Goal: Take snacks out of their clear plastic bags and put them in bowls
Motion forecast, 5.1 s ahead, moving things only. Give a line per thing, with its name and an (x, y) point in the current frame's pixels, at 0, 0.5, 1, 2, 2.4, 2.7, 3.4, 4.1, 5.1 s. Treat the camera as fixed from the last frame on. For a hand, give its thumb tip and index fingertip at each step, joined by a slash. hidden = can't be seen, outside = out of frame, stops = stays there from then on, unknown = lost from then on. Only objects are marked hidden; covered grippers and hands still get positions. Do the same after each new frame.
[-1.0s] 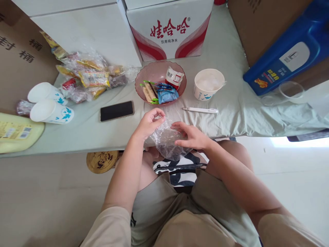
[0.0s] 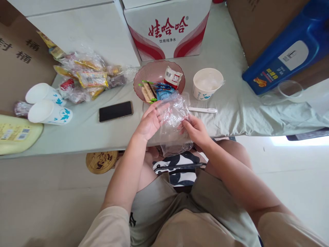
clear plastic wrap: (174, 122) (173, 124) (175, 125) (174, 126) (174, 126) (174, 126) (177, 124) (175, 123) (176, 138)
left hand: (158, 109)/(161, 103) (171, 117)/(170, 117) (173, 119)/(174, 123) (172, 117)/(173, 122) (173, 120)/(173, 124) (174, 120)/(174, 123) (173, 124)/(170, 106) (169, 122)/(173, 120) (171, 122)/(170, 125)
right hand: (181, 121)/(182, 125) (179, 123)/(180, 120) (181, 123)/(182, 126) (179, 126)/(173, 122) (178, 127)/(173, 124) (178, 127)/(174, 125) (182, 120)/(182, 120) (181, 125)/(178, 114) (182, 128)/(181, 128)

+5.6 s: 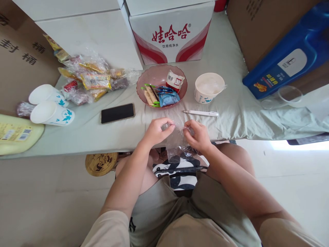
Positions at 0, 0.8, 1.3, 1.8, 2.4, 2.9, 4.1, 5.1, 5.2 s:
clear plastic wrap: (178, 142) (181, 145) (182, 144) (182, 145) (180, 138) (178, 131) (179, 118) (188, 115) (190, 116)
left hand: (174, 126)/(174, 127) (174, 124)/(171, 128) (175, 126)/(173, 126) (175, 126)/(174, 126) (176, 127)/(174, 121) (174, 123)/(173, 121) (179, 127)/(176, 116) (187, 124)/(188, 113) (190, 125)/(190, 118)
right hand: (184, 129)/(184, 130) (183, 130)/(186, 130) (182, 130)/(186, 125) (181, 130)/(183, 126) (181, 128)/(185, 120) (179, 126)/(183, 134) (182, 125)/(183, 125) (190, 117)/(194, 118) (190, 119)/(194, 116)

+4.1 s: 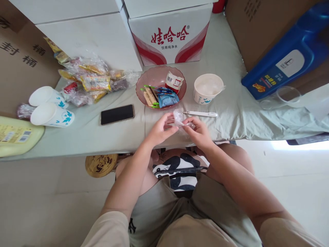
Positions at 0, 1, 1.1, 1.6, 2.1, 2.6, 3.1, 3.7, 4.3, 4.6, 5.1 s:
clear plastic wrap: (178, 119) (187, 116) (190, 117) (193, 118) (178, 110) (196, 71) (207, 87) (206, 84) (206, 84) hidden hidden
white paper bowl with blue print, holding plastic wrap: (208, 89) (208, 89) (208, 89) (208, 89) (208, 89) (208, 89) (208, 89) (208, 89) (206, 86) (206, 83) (208, 26)
left hand: (179, 128)/(175, 117) (186, 125)/(187, 114) (189, 126)/(190, 119) (198, 120)/(191, 118) (178, 110)/(173, 110) (190, 78)/(186, 76) (200, 88)/(204, 88) (200, 83)/(197, 88) (190, 113)/(180, 120) (192, 112)/(182, 120) (184, 110)/(175, 117)
right hand: (182, 126)/(182, 126) (189, 118)/(193, 119) (189, 120)/(194, 117) (197, 117)/(199, 120) (190, 125)/(189, 128) (187, 131)/(183, 131) (186, 131)/(182, 131) (186, 134)/(182, 135) (209, 97)/(211, 84) (203, 94)/(205, 86) (208, 62)/(212, 49)

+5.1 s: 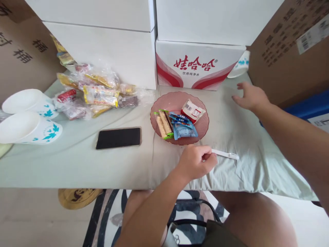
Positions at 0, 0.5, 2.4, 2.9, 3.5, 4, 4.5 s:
white paper bowl with blue print: (30, 130) (30, 130) (23, 136) (59, 113) (238, 122) stops
bunch of yellow snack packets: (101, 95) (101, 95) (35, 150) (66, 158) (228, 139) (221, 157) (219, 160)
clear plastic snack bag: (101, 95) (101, 95) (32, 154) (68, 161) (227, 138) (218, 154) (215, 157)
left hand: (215, 157)/(202, 163) (213, 169)/(200, 175) unknown
right hand: (233, 97)/(237, 85) (226, 121)/(225, 115) (58, 145)/(40, 138) (83, 159)/(74, 144) (232, 147)/(232, 138) (211, 173)/(222, 151) (217, 174)/(217, 152)

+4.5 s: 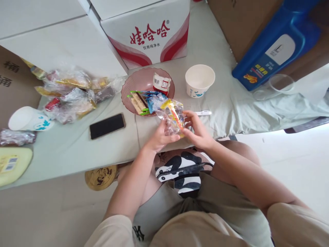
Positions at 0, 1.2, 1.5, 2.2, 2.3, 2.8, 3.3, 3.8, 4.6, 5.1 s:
bunch of yellow snack packets: (173, 116) (174, 121) (171, 119) (170, 127) (168, 128) (165, 121) (167, 124) (169, 123) (175, 125) (170, 122)
clear plastic snack bag: (170, 115) (177, 116) (173, 115) (173, 123) (170, 127) (166, 124) (167, 127) (169, 125) (175, 126) (170, 124)
slim white utility knife: (202, 113) (202, 113) (202, 113) (202, 113) (202, 113) (202, 113) (202, 113) (202, 113) (191, 117) (190, 117)
left hand: (179, 138)/(177, 118) (180, 132)/(174, 124) (173, 122)/(169, 118) (175, 136)/(170, 125) (175, 134)/(169, 123) (172, 128)/(163, 117) (169, 121)/(165, 116) (168, 125)/(163, 117) (173, 123)/(168, 115) (171, 122)/(167, 114)
right hand: (180, 129)/(181, 113) (177, 115)/(177, 111) unknown

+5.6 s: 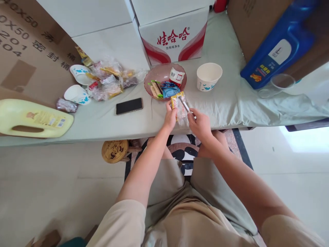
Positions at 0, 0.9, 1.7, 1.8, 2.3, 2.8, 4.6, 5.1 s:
bunch of yellow snack packets: (179, 106) (178, 105) (174, 117) (173, 117) (172, 119) (169, 118) hidden (157, 81)
clear plastic snack bag: (180, 109) (180, 105) (175, 115) (173, 116) (170, 123) (142, 117) stops
slim white utility knife: (188, 109) (207, 91) stops
left hand: (177, 108)/(173, 101) (173, 104)/(170, 99) (158, 117)/(153, 110) (157, 116)/(155, 112) (150, 127)/(152, 131) (160, 127)/(166, 117) (145, 109)/(147, 117) (149, 109)/(149, 116)
right hand: (189, 114)/(186, 113) (183, 118)/(183, 106) (194, 113)/(194, 101) (190, 114)/(189, 103) (190, 125)/(185, 123) (176, 122)/(169, 113) unknown

